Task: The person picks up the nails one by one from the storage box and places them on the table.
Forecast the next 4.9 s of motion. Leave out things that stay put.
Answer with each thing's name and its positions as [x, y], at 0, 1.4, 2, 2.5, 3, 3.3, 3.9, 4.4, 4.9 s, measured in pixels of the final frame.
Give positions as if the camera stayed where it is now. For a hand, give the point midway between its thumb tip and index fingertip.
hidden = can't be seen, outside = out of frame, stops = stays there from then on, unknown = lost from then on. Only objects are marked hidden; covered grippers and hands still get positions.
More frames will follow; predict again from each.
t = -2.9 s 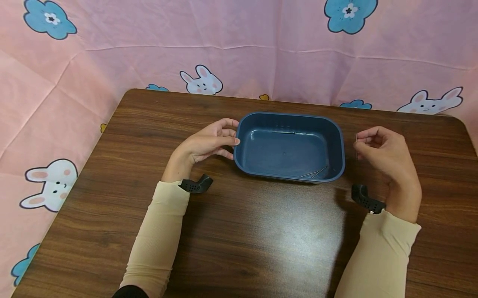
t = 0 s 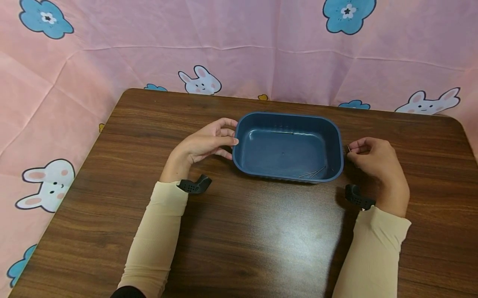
right hand: [341, 153] [340, 152] [343, 151] [342, 147] [347, 134] [349, 127] [342, 122] [322, 130] [301, 144]

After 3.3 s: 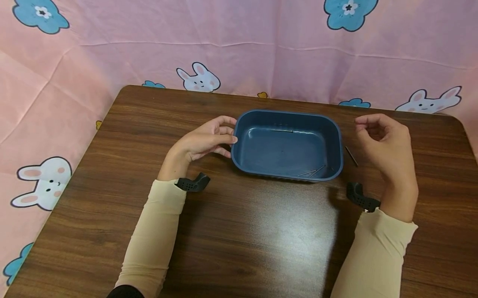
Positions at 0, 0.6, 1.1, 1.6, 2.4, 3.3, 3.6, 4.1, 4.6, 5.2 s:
right hand: [349, 125] [342, 121] [322, 128] [301, 143] [294, 165] [297, 166] [297, 166] [294, 167] stops

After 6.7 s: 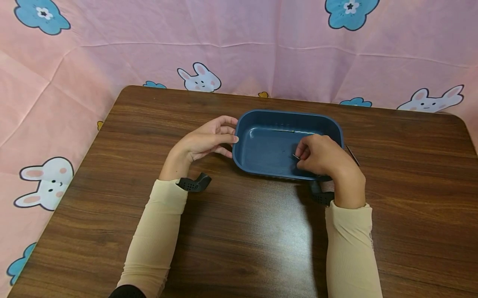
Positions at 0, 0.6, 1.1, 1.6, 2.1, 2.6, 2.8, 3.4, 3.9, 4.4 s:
thin metal nail: [298, 158] [298, 158] [299, 157] [301, 155] [299, 153] [302, 150] [302, 149] [303, 148] [305, 147] [313, 145]
right hand: [291, 161] [290, 162] [292, 159] [292, 158] [292, 155] [293, 152] [294, 151] [293, 148] [295, 146] [304, 144]

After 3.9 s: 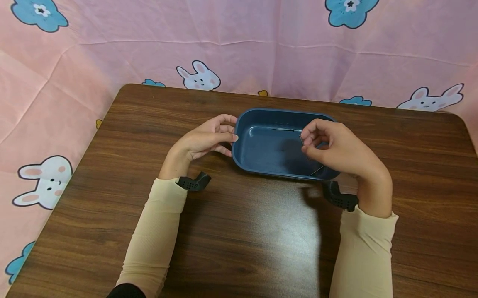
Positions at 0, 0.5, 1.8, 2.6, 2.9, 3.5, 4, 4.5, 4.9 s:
thin metal nail: [305, 146] [313, 144] [319, 141] [325, 140] [328, 141] [335, 140] [340, 141] [347, 141] [353, 144]
right hand: [294, 145] [303, 143] [312, 141] [318, 140] [321, 139] [327, 140] [332, 141] [339, 141] [345, 143]

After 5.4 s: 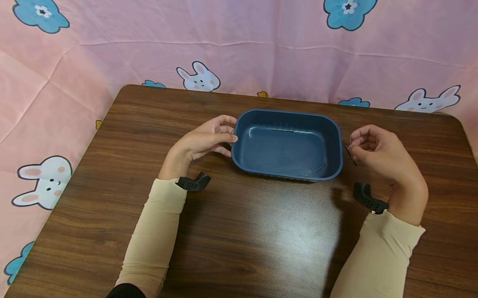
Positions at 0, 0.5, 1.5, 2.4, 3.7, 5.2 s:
thin metal nail: [351, 145] [349, 148] [348, 151] [351, 153] [355, 158] [355, 158]
right hand: [343, 145] [342, 147] [339, 151] [342, 154] [347, 145] [330, 133]

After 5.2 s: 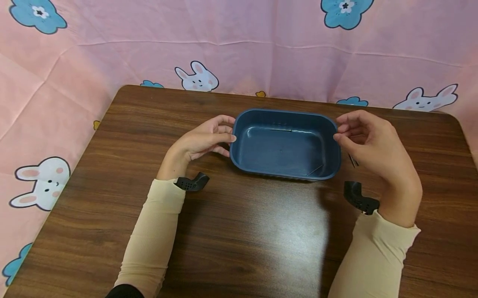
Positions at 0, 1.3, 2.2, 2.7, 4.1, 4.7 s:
right hand: [329, 132] [303, 147] [298, 160] [296, 167] stops

